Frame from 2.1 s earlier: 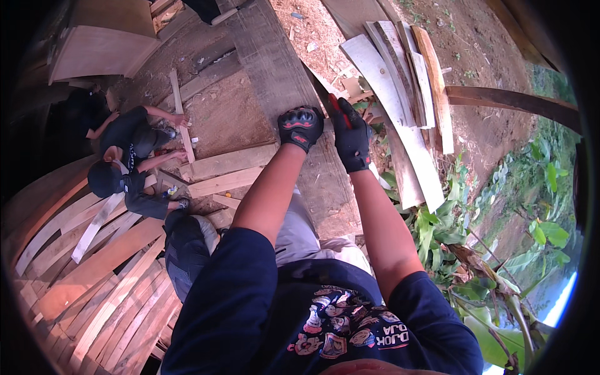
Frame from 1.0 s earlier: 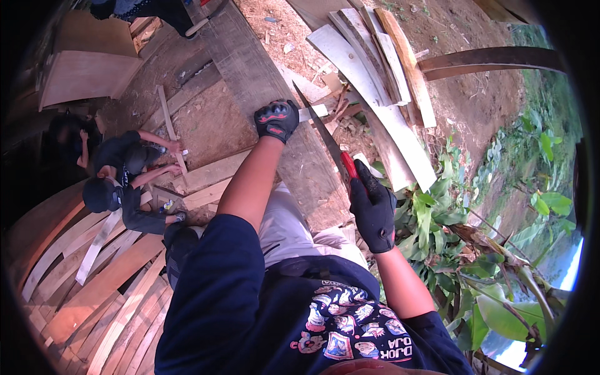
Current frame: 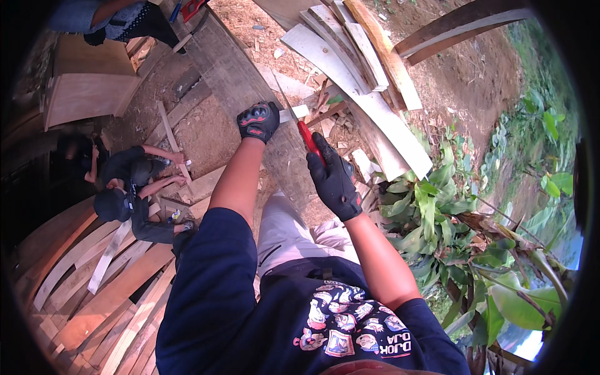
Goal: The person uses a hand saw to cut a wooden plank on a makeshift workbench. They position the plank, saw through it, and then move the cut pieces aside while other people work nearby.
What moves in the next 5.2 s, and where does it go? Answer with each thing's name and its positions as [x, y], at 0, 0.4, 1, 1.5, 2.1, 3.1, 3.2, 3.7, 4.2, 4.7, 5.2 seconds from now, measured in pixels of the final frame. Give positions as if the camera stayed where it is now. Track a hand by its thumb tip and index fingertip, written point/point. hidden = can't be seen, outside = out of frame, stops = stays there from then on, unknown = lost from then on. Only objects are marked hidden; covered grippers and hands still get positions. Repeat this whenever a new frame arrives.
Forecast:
red-handled hand saw: [293, 114] [289, 109] [294, 86] [383, 202] [374, 263] [362, 285] [376, 273] [382, 249] [393, 185] [366, 240] [355, 253]
short narrow wood strip: [285, 115] [290, 118] [289, 112] [278, 115] [328, 70] [360, 36] stops
left hand: [269, 103]/[265, 112] [274, 105]/[271, 113] [272, 102]/[271, 112] [280, 102]/[267, 113] [342, 67]/[322, 73] [316, 122]/[302, 118] [273, 156]/[263, 149] [226, 249]/[227, 250] [236, 245]/[234, 244] [245, 203]/[241, 206] [242, 226]/[239, 235]
right hand: [313, 156]/[319, 137] [308, 138]/[314, 126] [314, 107]/[320, 100] [401, 245]/[406, 229] [385, 273]/[384, 269] [356, 288]/[363, 289] [369, 277]/[374, 277] [406, 214]/[407, 216] [421, 216]/[422, 193] [388, 272]/[390, 246] [373, 279]/[375, 251]

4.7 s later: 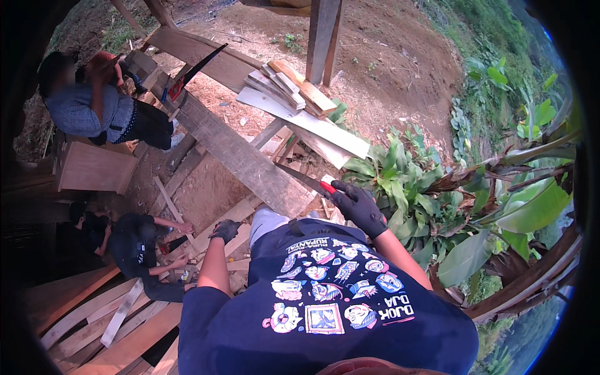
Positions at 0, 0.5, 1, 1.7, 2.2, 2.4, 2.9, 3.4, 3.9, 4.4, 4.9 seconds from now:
red-handled hand saw: [309, 181] [296, 180] [281, 186] [274, 174] [273, 178] [274, 175] [274, 150] [287, 127] [279, 126] [245, 148] [230, 157]
left hand: [238, 227]/[235, 232] [239, 250]/[239, 259] [244, 270]/[243, 274] [268, 296]/[274, 303] [262, 305]/[264, 311] [253, 300]/[248, 302] [245, 307]/[251, 311] [230, 306]/[229, 306] [243, 309]/[246, 312] [223, 316]/[225, 317] [212, 313]/[214, 313]
right hand: [335, 195]/[334, 186] [318, 194]/[316, 183] [320, 179]/[314, 171] [306, 160]/[303, 149] [289, 173]/[286, 166] [290, 171]/[288, 164] [287, 123]/[281, 116] [286, 91]/[289, 88] [267, 93]/[269, 90] [223, 117]/[229, 105] [211, 129]/[214, 127]

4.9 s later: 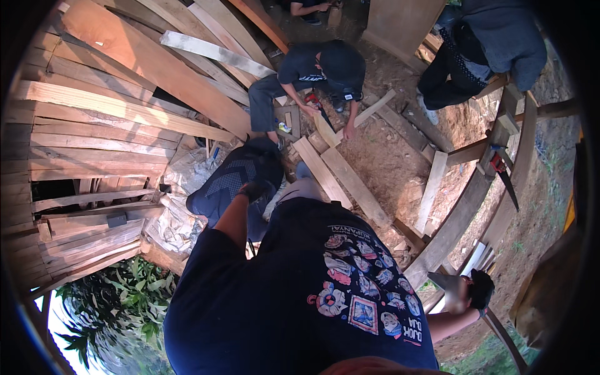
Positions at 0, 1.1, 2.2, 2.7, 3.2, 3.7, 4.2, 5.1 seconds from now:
red-handled hand saw: [450, 285] hidden hidden hidden [381, 265] [371, 292] [346, 302] [367, 341]
long pale plank with dark stains: [219, 52] [217, 52] [211, 8] [196, 23] [164, 66] [370, 170] [432, 227] [439, 221]
left hand: [266, 193]/[264, 190] [196, 44]/[191, 54] outside unknown
right hand: [475, 276]/[475, 274] [374, 236]/[376, 241] [365, 235]/[367, 239] [376, 240]/[377, 243] [389, 265]/[389, 266] [361, 280]/[363, 277] [338, 298]/[338, 298] [365, 352]/[363, 350]

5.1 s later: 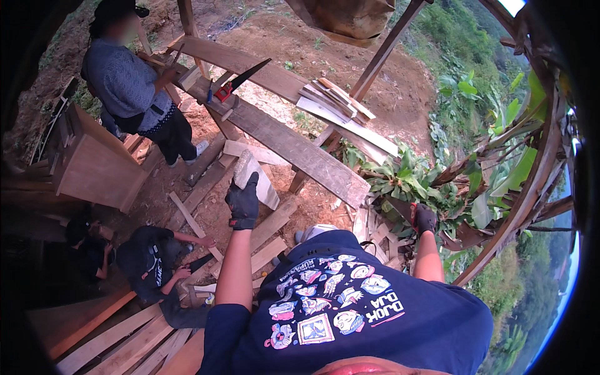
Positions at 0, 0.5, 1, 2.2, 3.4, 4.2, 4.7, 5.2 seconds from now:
red-handled hand saw: [405, 210] [404, 197] [397, 187] [345, 94] [355, 100] stops
long pale plank with dark stains: [258, 180] [249, 189] [260, 190] [285, 188] [303, 204] [322, 139] [338, 159] [342, 195]
left hand: [256, 175]/[246, 169] [242, 183]/[235, 177] [239, 189]/[230, 187] [265, 205]/[244, 213] [304, 215]/[292, 205] [231, 288]/[226, 281] [229, 267]/[228, 261] [249, 220]/[259, 216]
right hand: [419, 206]/[418, 208] [417, 213]/[414, 213] [415, 200]/[415, 201] [361, 109]/[361, 105] [305, 210]/[289, 199] [334, 98]/[335, 101] [399, 132]/[399, 129] [415, 190]/[426, 180]

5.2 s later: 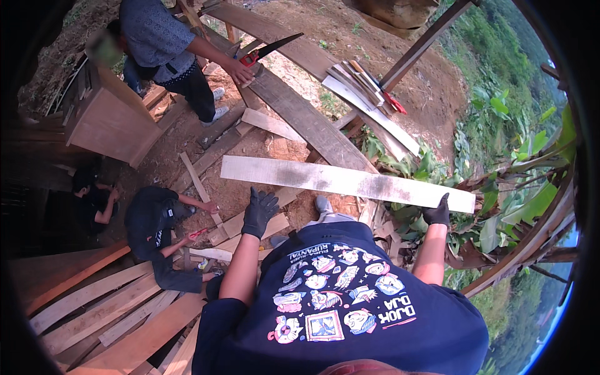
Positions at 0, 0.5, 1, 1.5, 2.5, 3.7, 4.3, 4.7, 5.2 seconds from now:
long pale plank with dark stains: [349, 182] [345, 184] [348, 157] [344, 164] [344, 156] stops
medium-length white plank: [372, 112] [372, 112] [372, 112] [372, 112] [368, 110] [367, 108] [359, 104] [341, 121] [328, 144]
left hand: [248, 193]/[259, 191] [267, 164]/[270, 163] [284, 135]/[284, 136] [319, 158]/[308, 155] [306, 200]/[296, 199] [268, 232]/[266, 232] [274, 226]/[267, 230] [276, 218]/[269, 223] [277, 199]/[270, 204]
right hand: [425, 192]/[438, 183] [415, 205]/[406, 202] [397, 189]/[390, 189] [385, 200]/[373, 208] [387, 137]/[387, 124] [381, 138]/[377, 138] [378, 144]/[374, 142] [364, 165]/[364, 153] [349, 175]/[353, 162]

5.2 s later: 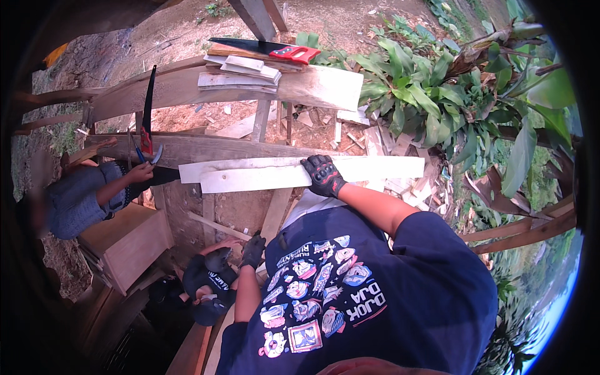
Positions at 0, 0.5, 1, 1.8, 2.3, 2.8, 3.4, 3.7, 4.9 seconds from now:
medium-length white plank: [261, 178] [259, 178] [256, 174] [257, 168] [259, 165] [256, 166] stops
left hand: [264, 238]/[264, 243] [262, 229]/[260, 232] [246, 187]/[253, 187] [254, 165]/[265, 167] [267, 162]/[276, 167] [272, 164]/[282, 176] [275, 163]/[285, 168] [274, 164]/[285, 169] [272, 165]/[283, 173]
right hand: [309, 179]/[304, 161] [307, 183]/[304, 161] [311, 186]/[309, 158] [320, 183]/[318, 151] [318, 183]/[317, 151] stops

